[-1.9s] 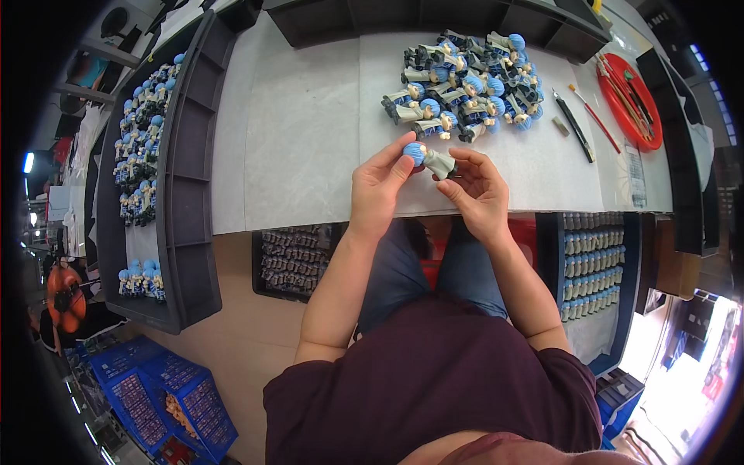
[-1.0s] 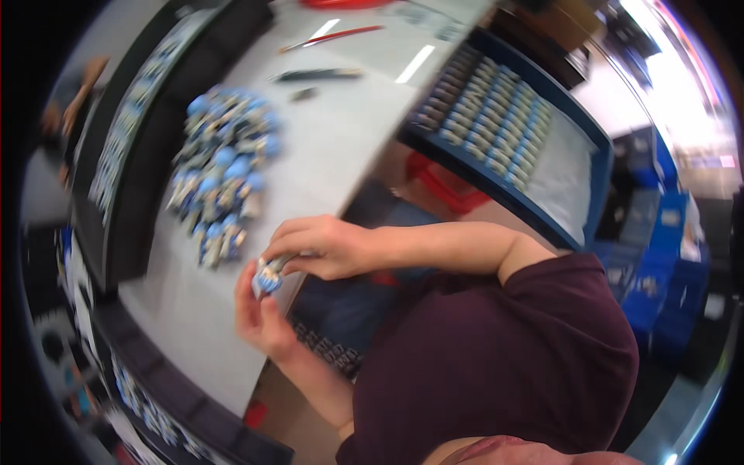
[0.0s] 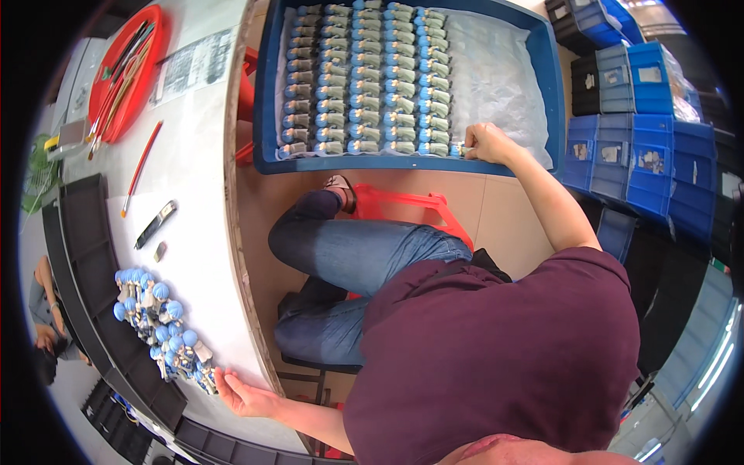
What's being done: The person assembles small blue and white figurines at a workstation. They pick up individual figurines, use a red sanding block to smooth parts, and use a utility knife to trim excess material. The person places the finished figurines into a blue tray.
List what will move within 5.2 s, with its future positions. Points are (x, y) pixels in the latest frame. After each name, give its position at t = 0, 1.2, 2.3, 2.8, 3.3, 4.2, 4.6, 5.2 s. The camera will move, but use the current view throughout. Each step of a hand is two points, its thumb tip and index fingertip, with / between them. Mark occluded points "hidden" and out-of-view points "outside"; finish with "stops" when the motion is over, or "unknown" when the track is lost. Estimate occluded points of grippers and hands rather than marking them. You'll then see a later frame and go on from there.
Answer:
blue-haired figurine: hidden (204, 392) (235, 396) (232, 394) (233, 393) (237, 383) (451, 101) hidden
left hand: (226, 378)/(215, 371) (248, 384)/(243, 384) (228, 398)/(218, 383) (231, 397)/(220, 384) (234, 400)/(220, 385) (245, 412)/(226, 387) (236, 405)/(226, 389) (247, 382)/(234, 380)
right hand: (469, 157)/(471, 146) (214, 379)/(210, 385) (244, 388)/(238, 377) (249, 388)/(229, 374) (251, 384)/(224, 371) (249, 378)/(231, 381) (460, 107)/(456, 92) (481, 131)/(477, 118)

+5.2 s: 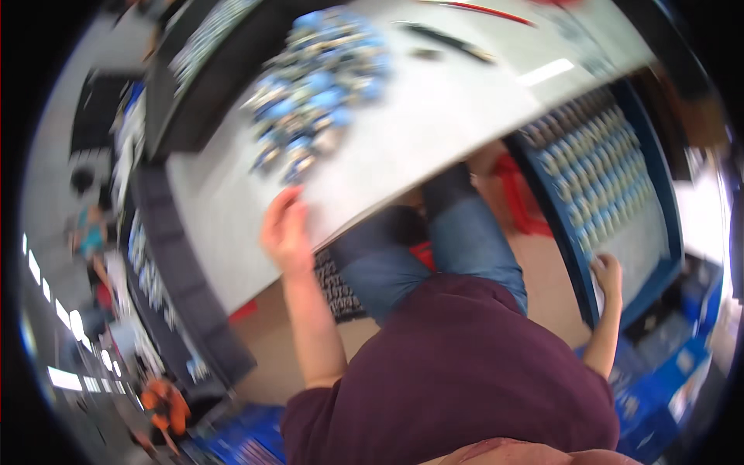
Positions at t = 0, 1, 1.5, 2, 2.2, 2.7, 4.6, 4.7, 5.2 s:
blue-haired figurine: hidden (579, 262) (597, 268) (526, 247) (522, 243) (504, 225) (365, 160) stops
blue-haired figurine: hidden (601, 257) (601, 257) (601, 257) (583, 260) (578, 259) hidden hidden hidden
small red and grey sanding block: (425, 53) (425, 53) (425, 53) (425, 53) (425, 53) (425, 53) (378, 133) stops
left hand: (297, 206)/(288, 190) (338, 176)/(338, 159) (488, 223)/(501, 216) (530, 249)/(540, 240) (525, 246)/(537, 234) (501, 233)/(518, 210) (399, 160)/(378, 141) stops
right hand: (594, 263)/(600, 254) (580, 274)/(586, 273) (599, 281)/(604, 281) (591, 248)/(596, 245) (585, 266)/(592, 255) (578, 268)/(580, 254) (392, 128)/(381, 116) (390, 129)/(383, 113) (389, 123)/(393, 112)

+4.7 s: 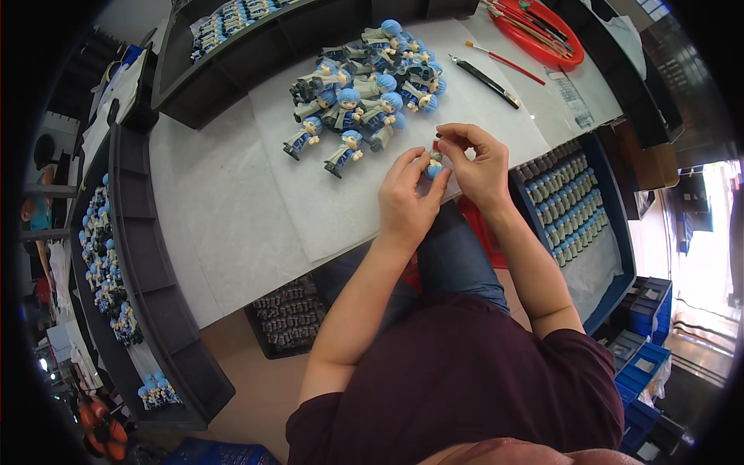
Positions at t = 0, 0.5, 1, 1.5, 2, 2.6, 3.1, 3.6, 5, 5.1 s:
right hand: (443, 146)/(441, 131) (444, 141)/(455, 131) (440, 144)/(449, 132) (440, 139)/(452, 129) (444, 137)/(462, 122) (446, 138)/(459, 119) (446, 137)/(461, 124) (447, 137)/(461, 125) (452, 142)/(459, 134) (450, 145)/(457, 136)

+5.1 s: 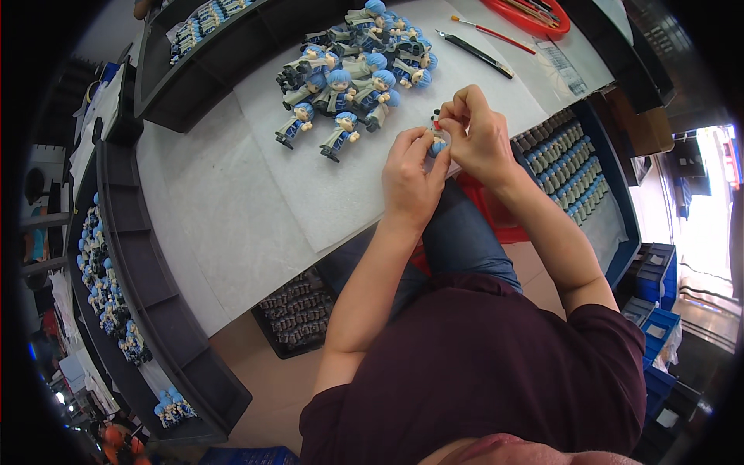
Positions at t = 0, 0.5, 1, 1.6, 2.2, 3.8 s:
right hand: (448, 119)/(453, 108) (445, 117)/(452, 101) (448, 119)/(454, 105) (445, 119)/(453, 103) (453, 107)/(467, 94) (447, 119)/(460, 110)

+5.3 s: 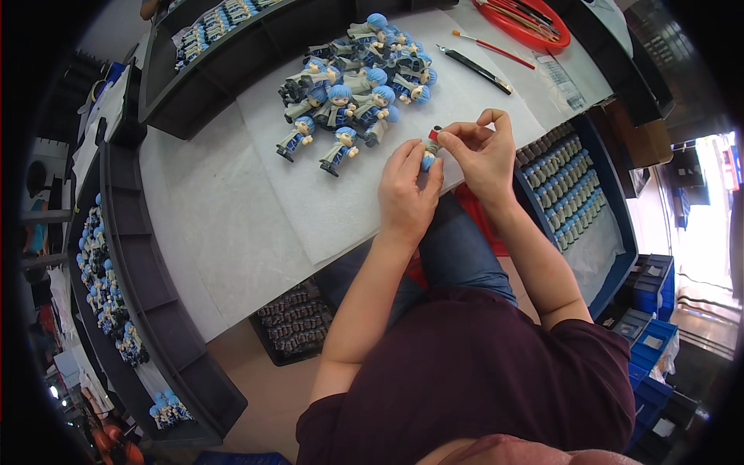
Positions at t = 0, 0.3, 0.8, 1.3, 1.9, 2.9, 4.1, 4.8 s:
blue-haired figurine: hidden hidden hidden hidden hidden hidden (426, 153) (470, 175)
small red and grey sanding block: (434, 135) (426, 138) (427, 138) (432, 140) (448, 141) (425, 139) (470, 87) (470, 87)
left hand: (439, 161)/(426, 143) (440, 164)/(427, 144) (440, 167)/(428, 146) (442, 168)/(430, 148) (443, 166)/(429, 147) (440, 166)/(427, 146) (417, 161)/(407, 128) (453, 177)/(460, 151)
right hand: (444, 133)/(474, 123) (436, 135)/(463, 126) (438, 133)/(462, 123) (440, 137)/(461, 127) (455, 136)/(485, 130) (436, 138)/(459, 130) (477, 63)/(488, 62) (483, 189)/(484, 159)

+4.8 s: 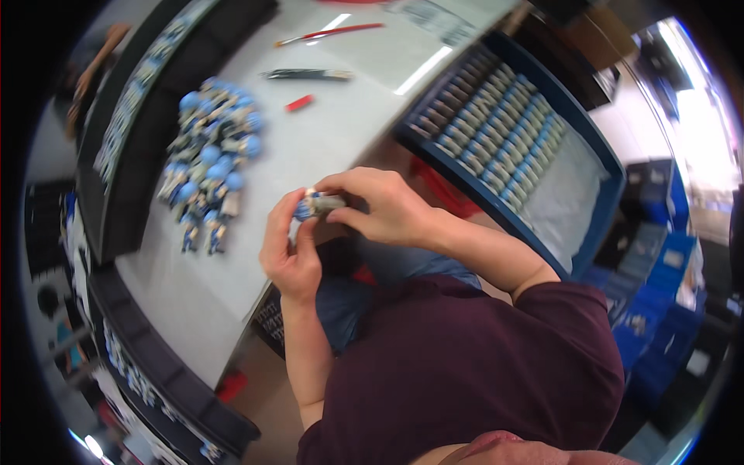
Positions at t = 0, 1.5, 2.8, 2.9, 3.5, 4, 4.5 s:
blue-haired figurine: (317, 206) (418, 210) hidden hidden hidden hidden hidden
blue-haired figurine: (216, 232) (216, 232) (214, 229) (217, 227) (232, 238) (235, 241) (235, 243)
left hand: (305, 213)/(298, 188) (405, 224)/(400, 192) (228, 221)/(207, 217) (226, 222)/(205, 217) (213, 244)/(212, 225) (216, 249)/(213, 230) (220, 246)/(217, 227)
right hand: (337, 214)/(326, 182) (438, 215)/(430, 194) (453, 146)/(448, 133) (377, 172)/(367, 161) (252, 238)/(246, 229) (253, 239)/(243, 224) (257, 249)/(240, 214)

